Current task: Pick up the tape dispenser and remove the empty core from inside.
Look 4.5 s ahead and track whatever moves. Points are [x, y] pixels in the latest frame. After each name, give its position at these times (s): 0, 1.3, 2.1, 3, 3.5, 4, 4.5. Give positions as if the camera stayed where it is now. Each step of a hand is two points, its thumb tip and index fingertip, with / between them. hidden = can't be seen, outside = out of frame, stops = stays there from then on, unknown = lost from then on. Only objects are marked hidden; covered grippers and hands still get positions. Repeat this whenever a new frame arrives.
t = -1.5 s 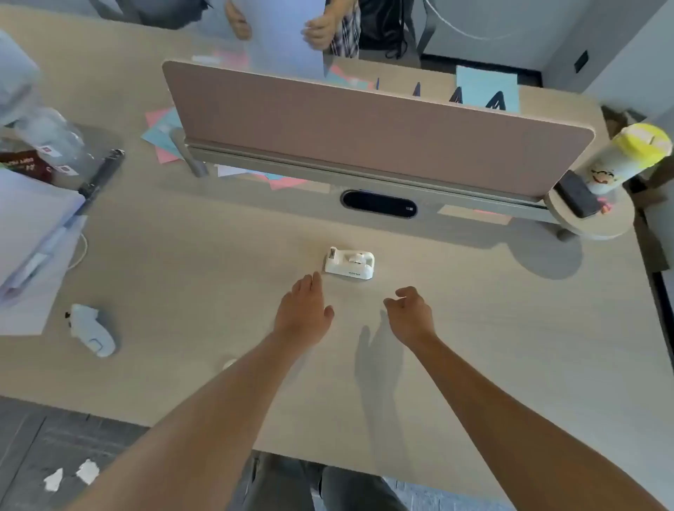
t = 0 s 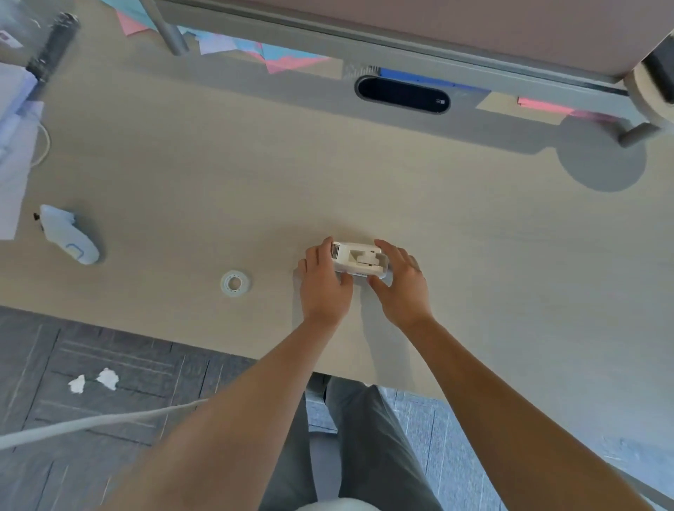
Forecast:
white tape dispenser: [359, 259] [344, 315] [339, 324] [324, 351] stops
empty white tape core ring: [365, 257] [365, 257] [366, 267] [350, 301] [334, 307] [336, 315] [332, 323]
small white plastic spindle: hidden hidden hidden [336, 334] [321, 336] [326, 339] [324, 344]
left hand: [343, 276]/[329, 243] [342, 336]/[335, 303] [340, 330]/[333, 299] [316, 339]/[317, 328] [313, 334]/[316, 333] [319, 343]/[320, 336] [313, 355]/[317, 341]
right hand: [372, 275]/[377, 242] [362, 322]/[379, 289] [361, 304]/[356, 298] [351, 330]/[344, 324] [333, 337]/[332, 328] [338, 336]/[334, 334] [331, 344]/[331, 331]

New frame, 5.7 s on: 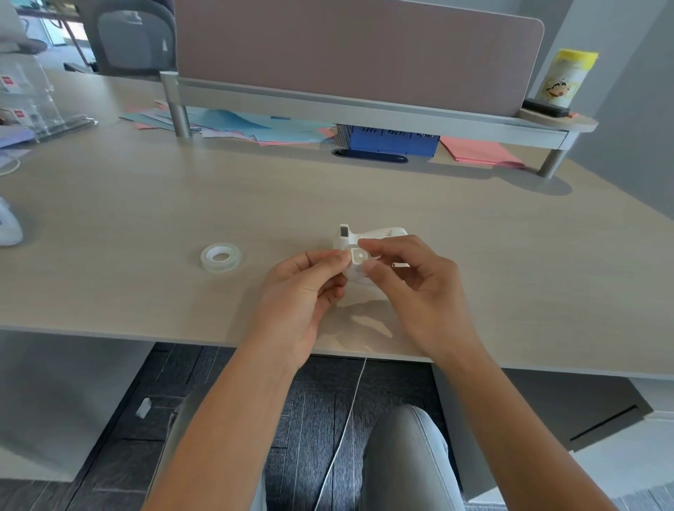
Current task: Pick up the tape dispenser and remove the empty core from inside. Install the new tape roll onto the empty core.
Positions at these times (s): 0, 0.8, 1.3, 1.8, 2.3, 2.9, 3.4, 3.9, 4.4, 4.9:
clear tape roll: [221, 257] [221, 257] [225, 257] [285, 229] [352, 237] [379, 205] [383, 201] [397, 221] [406, 228] [407, 235]
empty white tape core ring: [355, 266] [266, 287] [255, 287] stops
small white plastic spindle: [359, 256] [275, 251] [277, 256] [306, 245] [365, 242] [391, 210] [395, 205] [410, 228] [415, 230] [409, 235]
left hand: [350, 259]/[351, 259] [247, 269]/[247, 272] [216, 265]/[220, 255] [266, 232]/[285, 229] [349, 250]/[360, 243] [375, 205]/[385, 196] [381, 210]/[388, 197] [395, 232]/[407, 218] [395, 236]/[408, 224] [407, 239]/[404, 230]
right hand: [368, 262]/[362, 245] [280, 243]/[279, 239] [281, 250]/[279, 247] [312, 259]/[314, 235] [376, 242]/[381, 215] [411, 208]/[397, 195] [412, 205]/[401, 203] [429, 228]/[420, 218] [441, 230]/[436, 214] [425, 237]/[415, 234]

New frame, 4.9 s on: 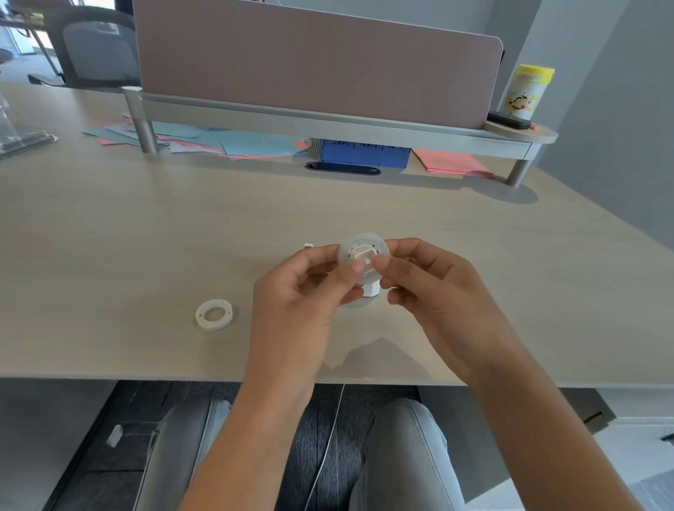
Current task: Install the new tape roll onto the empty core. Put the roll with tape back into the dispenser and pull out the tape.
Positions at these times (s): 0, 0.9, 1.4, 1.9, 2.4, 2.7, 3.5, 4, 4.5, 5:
white tape dispenser: [368, 289] [368, 289] [368, 289] [368, 289] [368, 289] [368, 289] [368, 289] [368, 289] [340, 271] [341, 273]
clear tape roll: [363, 258] [367, 263] [370, 261] [376, 271] [374, 270] [374, 270] [381, 255] [371, 247] [366, 237] [362, 249]
small white plastic spindle: [364, 259] [367, 261] [372, 263] [376, 272] [374, 271] [374, 271] [380, 258] [370, 248] [365, 239] [361, 252]
left hand: [361, 264]/[359, 255] [362, 262]/[358, 257] [369, 263]/[362, 257] [362, 273]/[368, 265] [365, 265]/[364, 258] [364, 265]/[366, 258] [362, 257]/[365, 241] [356, 243]/[359, 231] [334, 277]/[300, 244] [334, 279]/[303, 247]
right hand: [379, 262]/[371, 257] [379, 264]/[373, 256] [387, 266]/[373, 257] [398, 271]/[376, 272] [391, 270]/[378, 263] [390, 270]/[377, 263] [393, 257]/[388, 241] [379, 250]/[377, 244] [368, 240]/[368, 233] [366, 253]/[367, 247]

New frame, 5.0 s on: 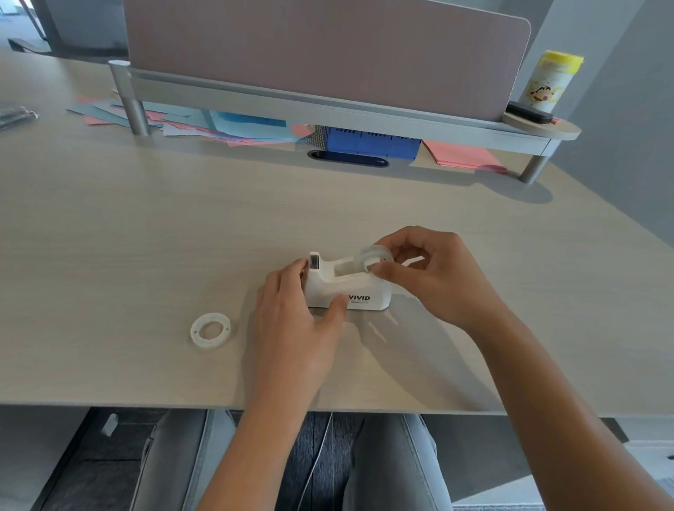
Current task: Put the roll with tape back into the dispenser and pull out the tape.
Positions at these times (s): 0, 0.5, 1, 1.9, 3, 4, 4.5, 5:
white tape dispenser: [350, 288] [350, 287] [350, 289] [351, 288] [336, 288] stops
clear tape roll: [373, 261] [360, 265] stops
left hand: [342, 294]/[309, 257] [341, 294]/[308, 259] [332, 292]/[309, 259] [342, 288]/[312, 254] [355, 255]/[357, 246] [344, 244]/[348, 246] [310, 244]/[314, 250] [266, 253]/[281, 256]
right hand: [377, 265]/[379, 258] [372, 261]/[367, 255] [370, 259]/[362, 257] [374, 254]/[361, 257] [370, 261]/[374, 260] [366, 261]/[366, 252] [357, 259]/[357, 255] [346, 258]/[354, 256]

